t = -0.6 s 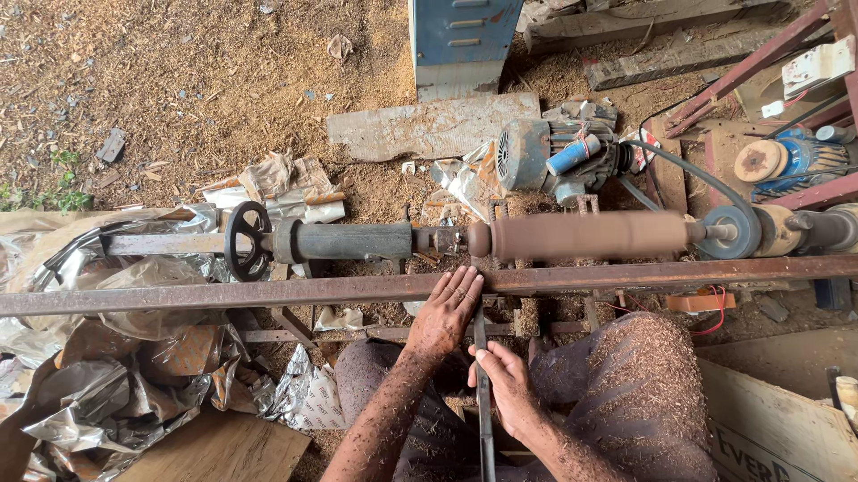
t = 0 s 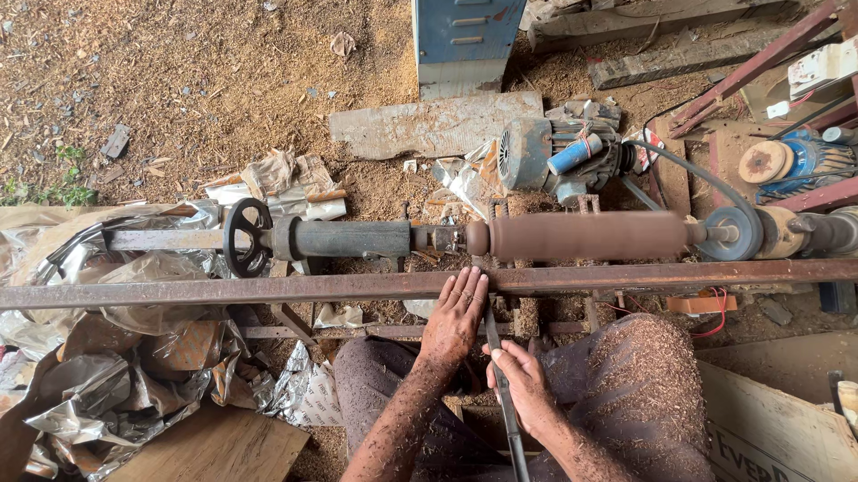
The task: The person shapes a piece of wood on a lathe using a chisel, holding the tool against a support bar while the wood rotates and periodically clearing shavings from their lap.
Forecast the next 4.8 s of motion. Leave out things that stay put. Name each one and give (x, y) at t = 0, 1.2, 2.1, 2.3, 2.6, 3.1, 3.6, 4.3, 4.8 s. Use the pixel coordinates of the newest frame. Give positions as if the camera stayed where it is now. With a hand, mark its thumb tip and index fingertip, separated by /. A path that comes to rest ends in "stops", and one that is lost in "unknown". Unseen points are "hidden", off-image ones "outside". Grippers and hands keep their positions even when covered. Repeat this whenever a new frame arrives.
long metal turning chisel: (501, 375) (541, 366) (563, 350) (561, 360) (516, 368) (466, 371) (463, 369) (475, 370) (494, 372)
left hand: (478, 314)/(481, 273) (499, 310)/(490, 270) (497, 308)/(493, 270) (495, 313)/(494, 274) (476, 314)/(491, 278) (462, 306)/(483, 275) (460, 309)/(482, 275) (463, 308)/(485, 275) (473, 311)/(489, 274)
right hand: (496, 353)/(483, 352) (528, 340)/(512, 340) (545, 329)/(530, 323) (539, 345)/(533, 318) (516, 353)/(506, 331) (466, 356)/(480, 324) (462, 356)/(477, 326) (474, 356)/(486, 325) (491, 356)/(498, 324)

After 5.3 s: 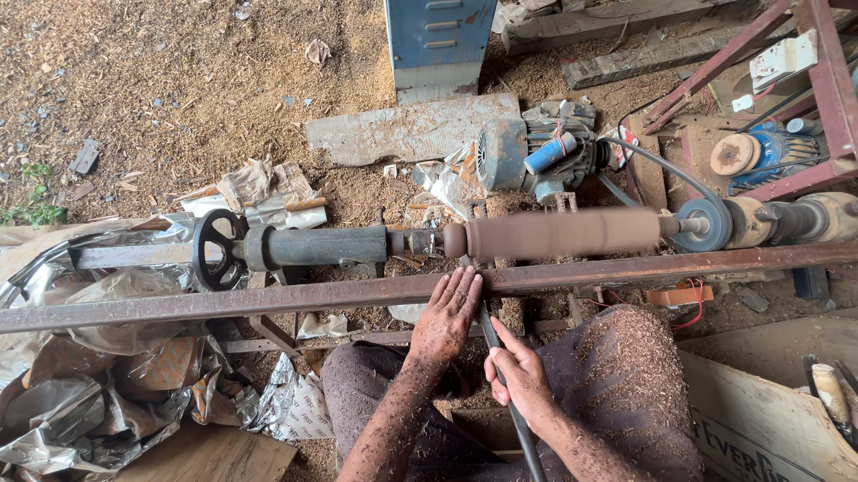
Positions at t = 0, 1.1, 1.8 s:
long metal turning chisel: (501, 374) (528, 368) (475, 377)
right hand: (495, 352)/(495, 319) (514, 342)/(507, 310) (473, 352)/(480, 320)

